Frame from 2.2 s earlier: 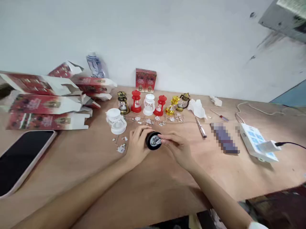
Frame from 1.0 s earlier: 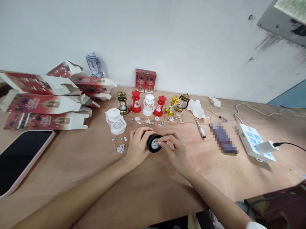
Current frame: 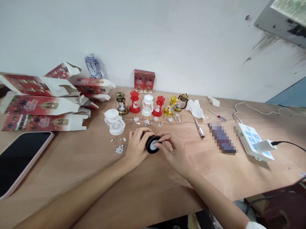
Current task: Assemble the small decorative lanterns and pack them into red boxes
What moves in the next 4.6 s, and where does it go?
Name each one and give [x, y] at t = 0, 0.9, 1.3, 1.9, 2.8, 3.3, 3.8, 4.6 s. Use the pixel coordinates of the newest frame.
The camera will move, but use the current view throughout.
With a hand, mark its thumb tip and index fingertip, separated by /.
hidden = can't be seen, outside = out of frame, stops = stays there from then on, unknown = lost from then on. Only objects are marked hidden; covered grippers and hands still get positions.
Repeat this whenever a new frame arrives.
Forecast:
right hand: [157, 143]/[159, 142] [160, 143]/[156, 145] [162, 142]/[156, 146] [157, 143]/[158, 141] [157, 147]/[156, 148] [170, 137]/[165, 136] [168, 138]/[164, 139] [172, 139]/[165, 138]

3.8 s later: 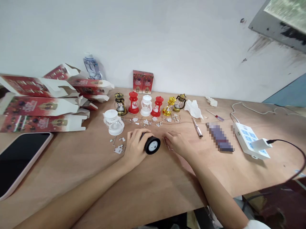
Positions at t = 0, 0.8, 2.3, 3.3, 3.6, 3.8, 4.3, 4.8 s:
black decorative lantern: [151, 143] [151, 143] [150, 142] [150, 142] [151, 142] [150, 142] [146, 139] [144, 138]
small white plastic piece: hidden hidden [126, 178] [125, 176] [130, 171] [134, 167] [153, 146] [152, 146]
right hand: [167, 138]/[163, 139] [170, 138]/[164, 138] [129, 177]/[132, 180] [130, 179]/[134, 183] [131, 175]/[135, 180] [140, 167]/[141, 171] [157, 146]/[158, 154] [156, 148]/[158, 153]

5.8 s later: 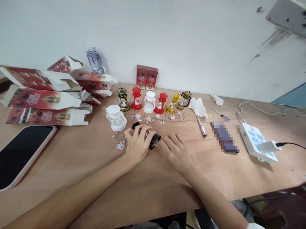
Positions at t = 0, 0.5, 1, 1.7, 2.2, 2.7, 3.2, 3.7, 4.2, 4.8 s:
black decorative lantern: [147, 136] [152, 140] [150, 141] [149, 133] [150, 131] [151, 131] [150, 129] [150, 130] [150, 132] [151, 135]
bent wire lantern handle: [172, 142] [171, 142] [170, 140] [171, 139] [164, 141] [166, 138] [166, 139] [166, 140] [166, 142] [168, 143]
left hand: [151, 136]/[154, 133] [153, 139]/[156, 132] [159, 146]/[155, 133] [151, 130]/[142, 120] [149, 126]/[143, 123] [150, 128]/[150, 126] [148, 125]/[149, 125] [146, 123]/[150, 125] [145, 124]/[152, 125] [146, 127]/[154, 128]
right hand: [160, 142]/[161, 148] [166, 137]/[170, 139] [170, 136]/[169, 137] [172, 130]/[171, 133] [167, 133]/[166, 137] [171, 133]/[170, 134] [172, 135]/[171, 134] [171, 134]/[170, 134] [169, 137]/[166, 136] [171, 141]/[167, 139]

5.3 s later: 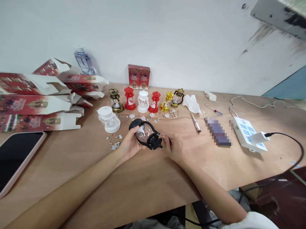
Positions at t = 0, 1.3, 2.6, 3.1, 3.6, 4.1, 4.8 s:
black decorative lantern: [145, 134] [147, 127] [147, 127] [151, 129] [148, 126] [149, 127] [148, 125]
bent wire lantern handle: [157, 141] [156, 129] [151, 131] [154, 134] [154, 126] [159, 125] [153, 125]
left hand: [141, 127]/[147, 128] [143, 125]/[147, 123] [142, 127]/[148, 125] [146, 132]/[148, 128] [149, 134]/[147, 129] [149, 134]/[143, 131] [146, 130]/[145, 126]
right hand: [164, 137]/[160, 137] [156, 136]/[164, 122] [149, 140]/[158, 125] [153, 137]/[162, 127] [154, 138]/[157, 132] [161, 136]/[162, 138] [158, 137]/[165, 127]

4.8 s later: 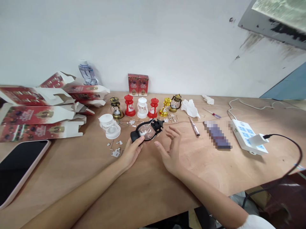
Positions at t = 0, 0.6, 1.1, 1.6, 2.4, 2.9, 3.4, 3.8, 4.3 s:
black decorative lantern: [147, 130] [163, 131] [163, 133] [165, 129] stops
bent wire lantern handle: [152, 130] [169, 135] hidden hidden hidden hidden hidden hidden hidden
red printed cardboard box: [32, 96] [32, 96] [32, 96] [36, 98] [126, 141] [136, 153] [134, 148] [146, 133] [138, 132]
left hand: [145, 135]/[145, 131] [145, 147]/[137, 128] [53, 123]/[51, 109] [60, 115]/[54, 114] [111, 157]/[131, 150] [147, 170]/[157, 167] [149, 155]/[164, 150] [165, 158]/[169, 141] [154, 161]/[165, 161]
right hand: [157, 142]/[164, 132] [161, 135]/[164, 128] [164, 136]/[173, 124] [160, 150]/[167, 142] [171, 149]/[159, 133] [166, 155]/[155, 136] [164, 144]/[156, 135] [167, 145]/[166, 135] [162, 143]/[166, 137]

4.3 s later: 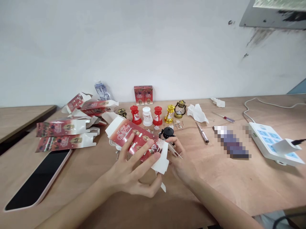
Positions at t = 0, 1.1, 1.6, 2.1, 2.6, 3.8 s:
red printed cardboard box: [136, 141] [139, 136] [134, 137] [143, 143] [151, 144] [147, 162]
left hand: [154, 169]/[164, 170] [148, 159]/[160, 158] [143, 163]/[151, 165] [148, 185]/[154, 183] [151, 176]/[166, 178] [155, 170]/[148, 167]
right hand: [161, 151]/[167, 144] [163, 155]/[160, 148] [162, 165]/[155, 155] unknown

